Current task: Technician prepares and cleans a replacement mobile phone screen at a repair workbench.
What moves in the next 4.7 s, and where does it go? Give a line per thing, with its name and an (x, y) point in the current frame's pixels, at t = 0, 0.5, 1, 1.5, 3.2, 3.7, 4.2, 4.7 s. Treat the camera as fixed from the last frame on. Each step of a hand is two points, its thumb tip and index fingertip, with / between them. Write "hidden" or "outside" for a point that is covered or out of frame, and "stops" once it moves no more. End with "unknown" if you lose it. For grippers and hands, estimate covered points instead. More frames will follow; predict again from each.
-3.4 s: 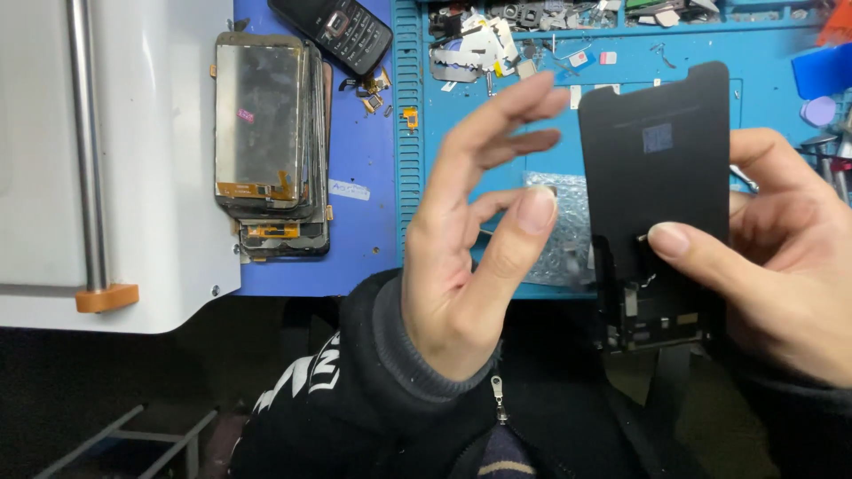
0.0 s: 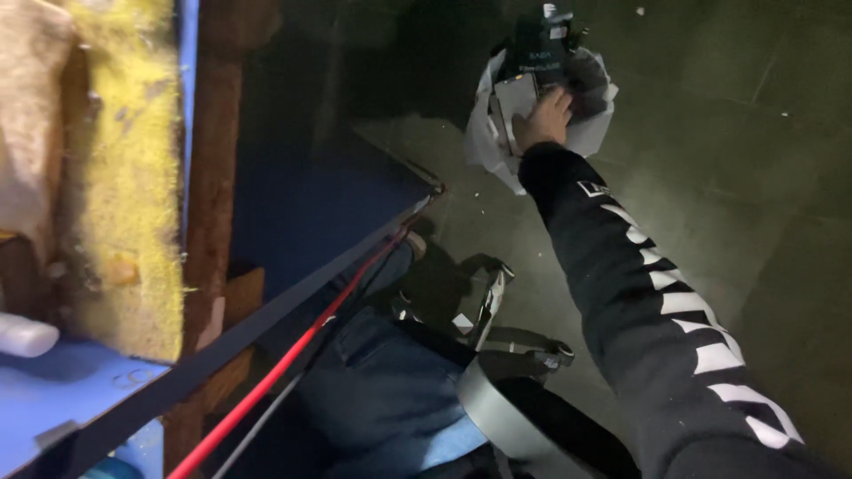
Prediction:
cracked screen glass with white backing: (516, 109) (547, 127) outside outside hidden hidden hidden hidden
right hand: (515, 108)/(549, 75) (557, 142)/(564, 134) outside outside unknown

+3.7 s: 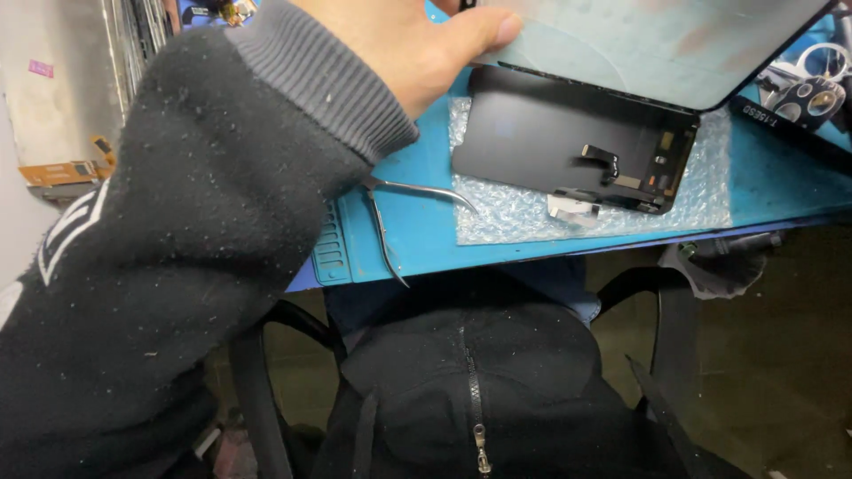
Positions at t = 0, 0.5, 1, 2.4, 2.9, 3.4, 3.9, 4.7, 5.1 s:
cracked screen glass with white backing: (646, 29) (643, 27) (681, 18) outside outside outside outside outside outside
left hand: (488, 56)/(478, 20) (513, 30)/(497, 0) (523, 0)/outside outside outside outside outside outside outside

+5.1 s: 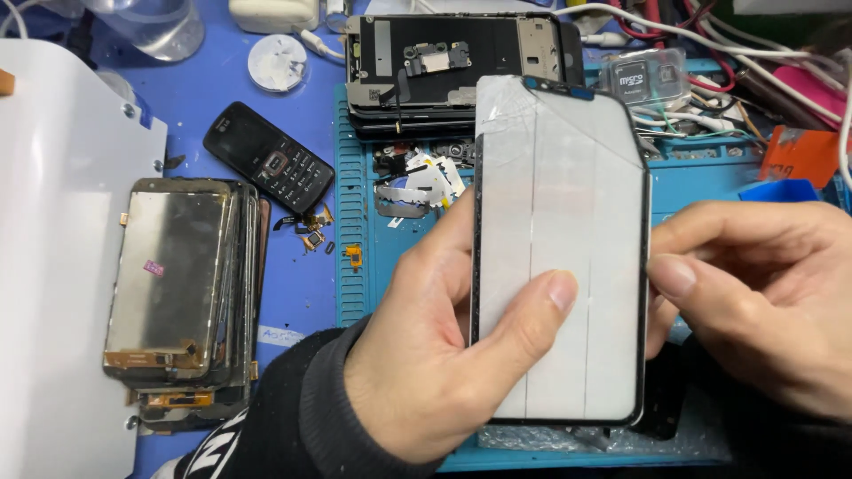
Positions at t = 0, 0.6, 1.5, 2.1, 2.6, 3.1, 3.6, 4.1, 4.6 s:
cracked screen glass with white backing: (562, 253) (564, 254) (588, 264) (611, 272) (638, 300) (756, 468) outside outside outside
left hand: (565, 296)/(577, 207) (576, 307)/(593, 215) (597, 325)/(612, 216) (604, 342)/(627, 216) (639, 405)/(665, 254) outside outside outside outside
right hand: (664, 263)/(634, 270) (650, 265)/(640, 271) (672, 245)/(658, 261) (706, 229)/(676, 226) (747, 248)/(710, 238) outside outside unknown

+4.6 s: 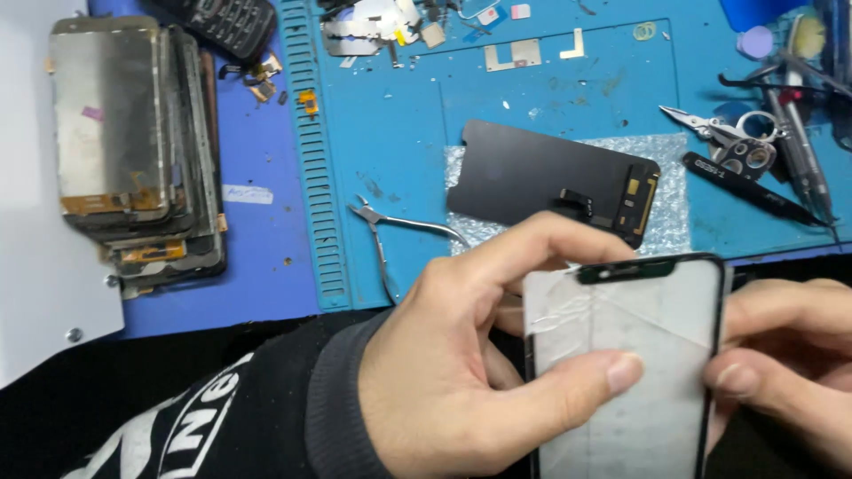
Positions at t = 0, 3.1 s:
cracked screen glass with white backing: (626, 392) outside
left hand: (627, 388)/(628, 280) outside/(718, 348)
right hand: (734, 373)/(715, 341) outside

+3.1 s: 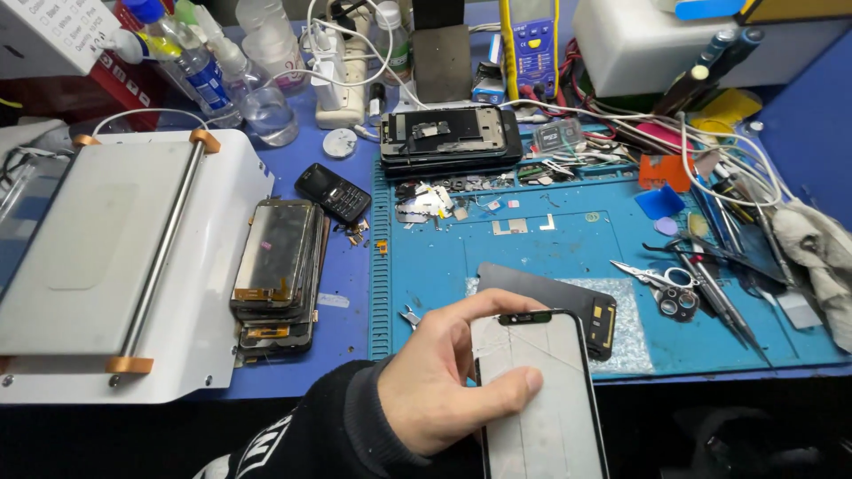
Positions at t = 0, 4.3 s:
cracked screen glass with white backing: (539, 406) (449, 271)
left hand: (535, 381)/(547, 324) (436, 263)/(472, 244)

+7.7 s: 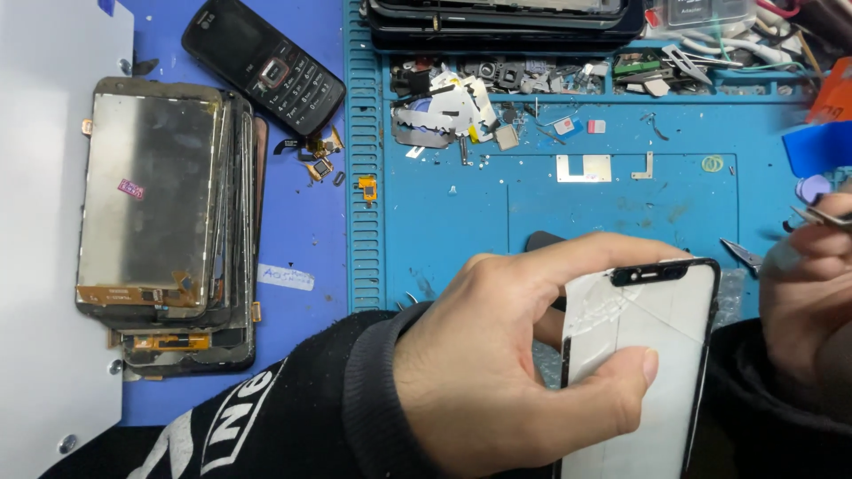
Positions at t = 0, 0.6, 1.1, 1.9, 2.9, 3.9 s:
cracked screen glass with white backing: (636, 386) (548, 259) (242, 322) (229, 402) (294, 410) (304, 413)
black curved tweezers: hidden (845, 215) (797, 184) (590, 260) (603, 277) (622, 214)
left hand: (643, 375)/(684, 278) (484, 247)/(463, 101) (101, 358)/(96, 227) (79, 406)/(37, 278) (136, 402)/(129, 280) (154, 393)/(129, 279)

